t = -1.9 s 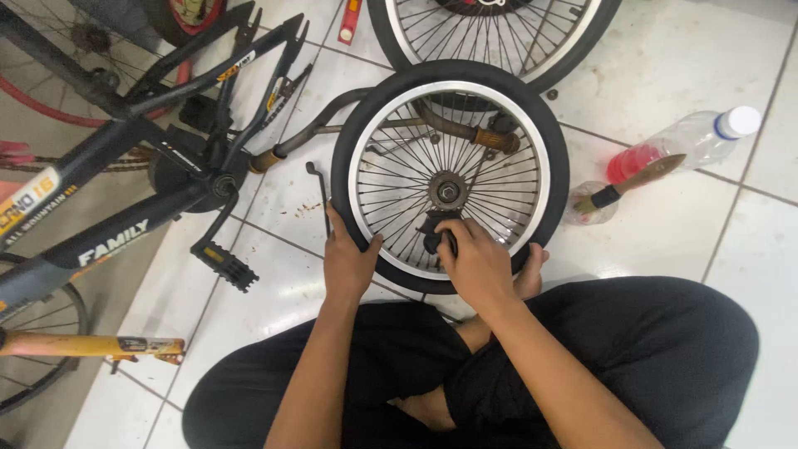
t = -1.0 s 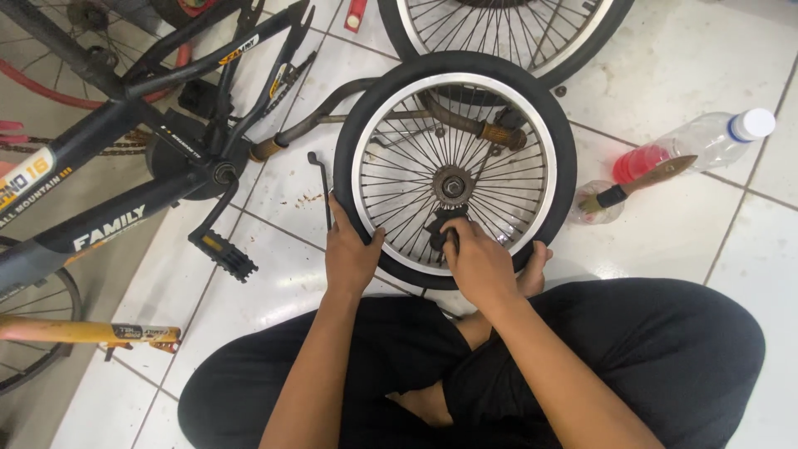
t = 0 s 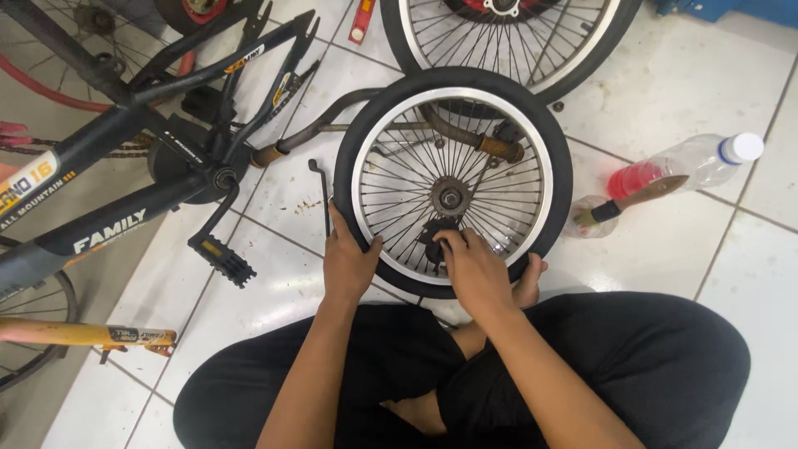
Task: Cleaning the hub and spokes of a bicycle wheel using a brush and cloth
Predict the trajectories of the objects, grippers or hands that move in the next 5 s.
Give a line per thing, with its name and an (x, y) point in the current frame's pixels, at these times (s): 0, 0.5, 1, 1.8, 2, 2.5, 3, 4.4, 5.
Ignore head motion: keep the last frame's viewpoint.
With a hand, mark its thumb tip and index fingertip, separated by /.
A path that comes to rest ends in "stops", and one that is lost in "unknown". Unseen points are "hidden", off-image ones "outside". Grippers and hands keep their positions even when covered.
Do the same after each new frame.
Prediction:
dark cleaning cloth: (435, 237) (430, 259) (430, 258) (436, 253) (447, 233) (453, 232) (444, 237) (436, 230) (424, 256)
left hand: (380, 239)/(327, 203) (379, 240)/(327, 204) (379, 240)/(327, 205) (380, 240)/(328, 207) (381, 240)/(328, 206) (379, 241)/(328, 207) (377, 239)/(327, 204) (378, 240)/(337, 212) (383, 257)/(336, 212)
right hand: (444, 247)/(440, 238) (438, 279)/(434, 269) (438, 268)/(433, 261) (445, 266)/(440, 259) (462, 242)/(452, 232) (461, 235)/(456, 233) (458, 244)/(449, 236) (443, 251)/(438, 230) (433, 277)/(428, 265)

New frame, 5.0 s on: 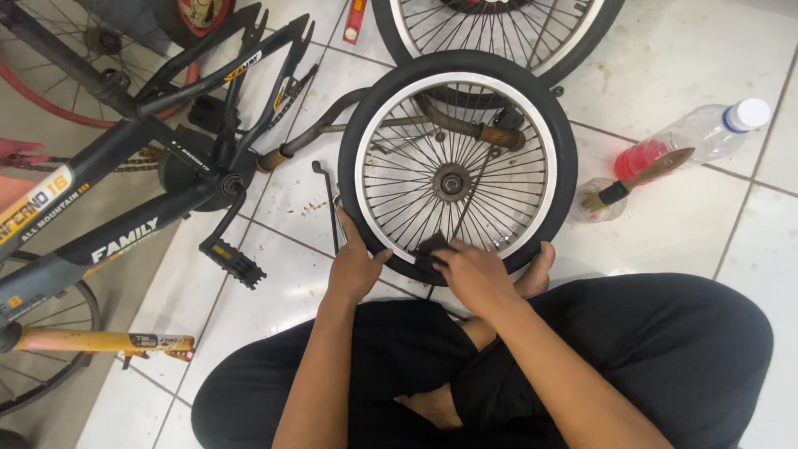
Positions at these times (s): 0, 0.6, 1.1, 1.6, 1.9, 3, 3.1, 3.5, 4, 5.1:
dark cleaning cloth: (430, 249) (437, 226) (438, 220) (438, 221) (435, 218) (425, 245) (435, 230) (431, 237) (446, 214) (429, 240)
left hand: (389, 252)/(340, 210) (386, 251)/(339, 212) (376, 243)/(337, 206) (374, 239)/(337, 203) (373, 239)/(335, 203) (369, 232)/(335, 195) (371, 232)/(339, 195) (368, 232)/(336, 197) (377, 218)/(343, 201) (374, 214)/(343, 208)
right hand: (440, 269)/(434, 258) (453, 242)/(443, 224) (458, 237)/(443, 219) (459, 244)/(435, 222) (457, 254)/(432, 237) (451, 265)/(429, 251) (460, 251)/(437, 227) (460, 253)/(432, 231) (468, 242)/(449, 217) (451, 260)/(435, 241)

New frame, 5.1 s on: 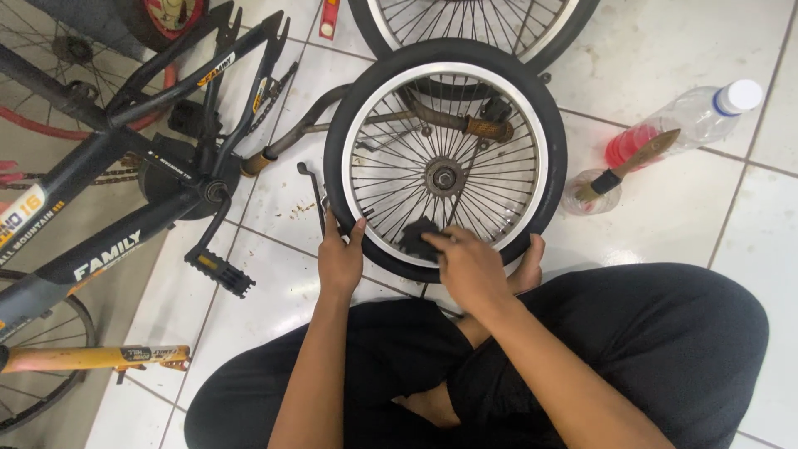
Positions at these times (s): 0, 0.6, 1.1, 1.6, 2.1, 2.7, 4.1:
dark cleaning cloth: (419, 238) (428, 218) (428, 216) (424, 235) (432, 238) (437, 215) (426, 217)
left hand: (361, 215)/(330, 210) (362, 216)/(330, 210) (359, 218)/(324, 207) (359, 221)/(321, 207) (360, 220)/(324, 207) (374, 226)/(322, 203) (365, 214)/(337, 222)
right hand: (442, 258)/(424, 240) (448, 246)/(432, 217) (448, 243)/(431, 214) (456, 254)/(426, 240) (455, 262)/(428, 252) (469, 249)/(446, 236) (460, 240)/(428, 220)

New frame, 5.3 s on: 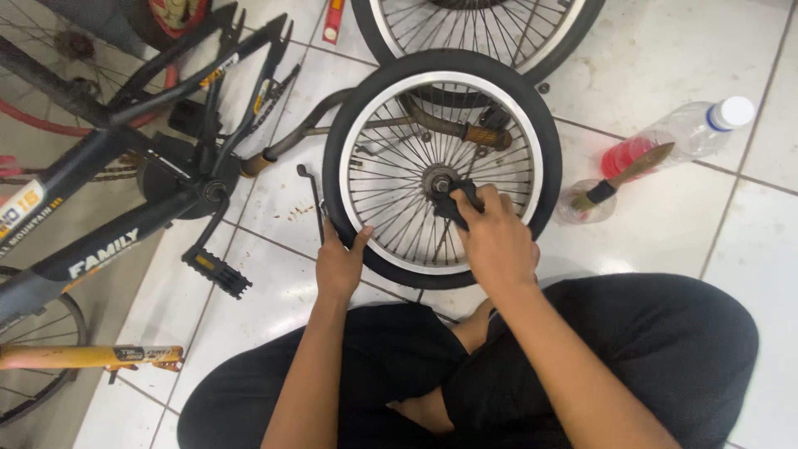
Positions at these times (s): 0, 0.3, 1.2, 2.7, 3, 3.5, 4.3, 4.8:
small bicycle wheel with black tire, silver rim and sprocket: (441, 172) (444, 172) (445, 170) (439, 187) (442, 195) (447, 192) (434, 172) (439, 173)
dark cleaning cloth: (456, 202) (450, 204) (444, 204) (435, 242) (442, 278) (471, 282) (411, 244) (407, 257)
left hand: (371, 224)/(331, 217) (370, 223)/(330, 216) (373, 220)/(329, 213) (393, 267)/(377, 239) (414, 283)/(393, 254) (449, 318)/(432, 285) (393, 287)/(391, 262) (385, 307)/(390, 286)
right hand: (461, 225)/(456, 196) (452, 218)/(446, 201) (455, 220)/(445, 201) (449, 268)/(435, 227) (454, 308)/(447, 257) (484, 307)/(483, 261) (415, 278)/(417, 237) (416, 305)/(416, 254)

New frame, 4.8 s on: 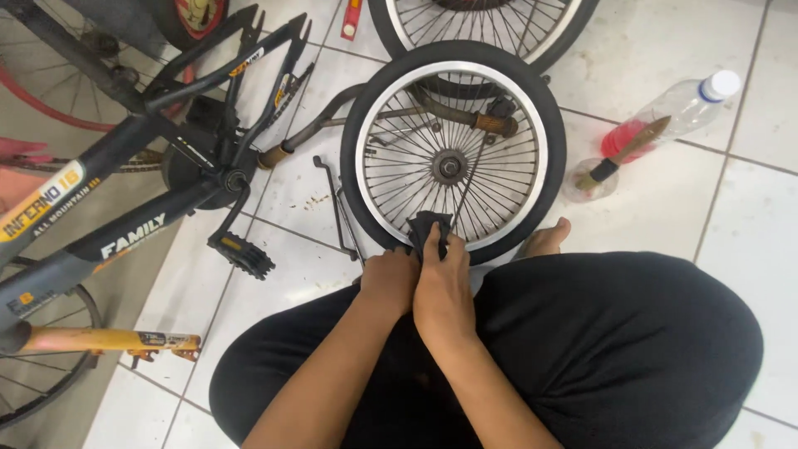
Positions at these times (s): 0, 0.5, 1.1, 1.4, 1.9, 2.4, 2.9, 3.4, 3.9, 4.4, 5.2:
dark cleaning cloth: (428, 231) (449, 229) (427, 206) (426, 240) (422, 240) (427, 245) (427, 242) (434, 240) (442, 237) (453, 230) (421, 249)
left hand: (404, 286)/(407, 267) (418, 287)/(419, 261) (414, 290)/(413, 259) (425, 295)/(413, 263) (432, 290)/(415, 261) (437, 296)/(415, 263) (437, 288)/(414, 257) (439, 286)/(414, 258) (436, 286)/(414, 257) (422, 254)/(408, 244) (401, 237)/(357, 226)
right hand: (437, 277)/(437, 227) (454, 260)/(461, 221) (453, 233)/(432, 209) (453, 257)/(432, 249) (444, 255)/(424, 248) (449, 264)/(433, 255) (450, 263)/(434, 253) (459, 263)/(439, 249) (464, 263)/(443, 240) (477, 260)/(459, 233) (450, 267)/(424, 258)

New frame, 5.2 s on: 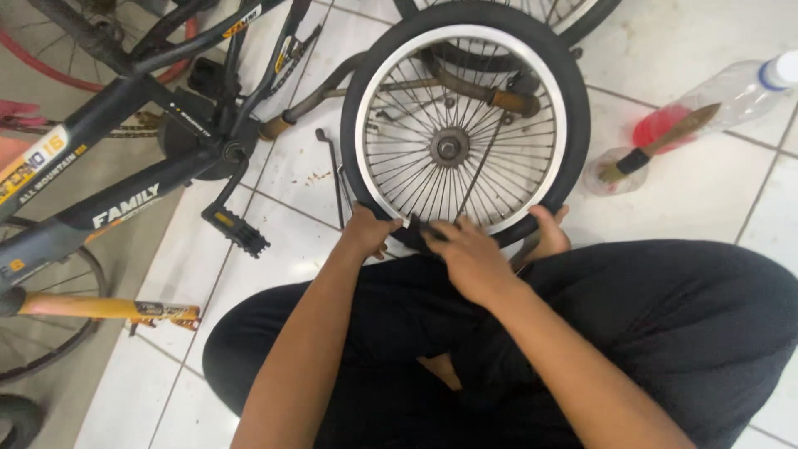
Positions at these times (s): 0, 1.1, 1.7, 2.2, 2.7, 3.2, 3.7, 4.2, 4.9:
dark cleaning cloth: (421, 234) (445, 229) (439, 221) (433, 220) (430, 207) (393, 193) (457, 176) (455, 176) (436, 204)
left hand: (402, 220)/(359, 205) (387, 215)/(341, 182) (383, 207)/(343, 177) (378, 194)/(346, 177) (365, 169)/(345, 160) (365, 167)/(347, 156) (369, 160)/(349, 151) (366, 160)/(345, 146) (364, 161)/(344, 146)
right hand: (451, 256)/(424, 244) (472, 255)/(451, 238) (464, 248)/(442, 233) (462, 247)/(437, 231) (454, 242)/(432, 221) (415, 223)/(390, 200) (477, 214)/(459, 172) (475, 214)/(450, 172) (461, 229)/(433, 218)

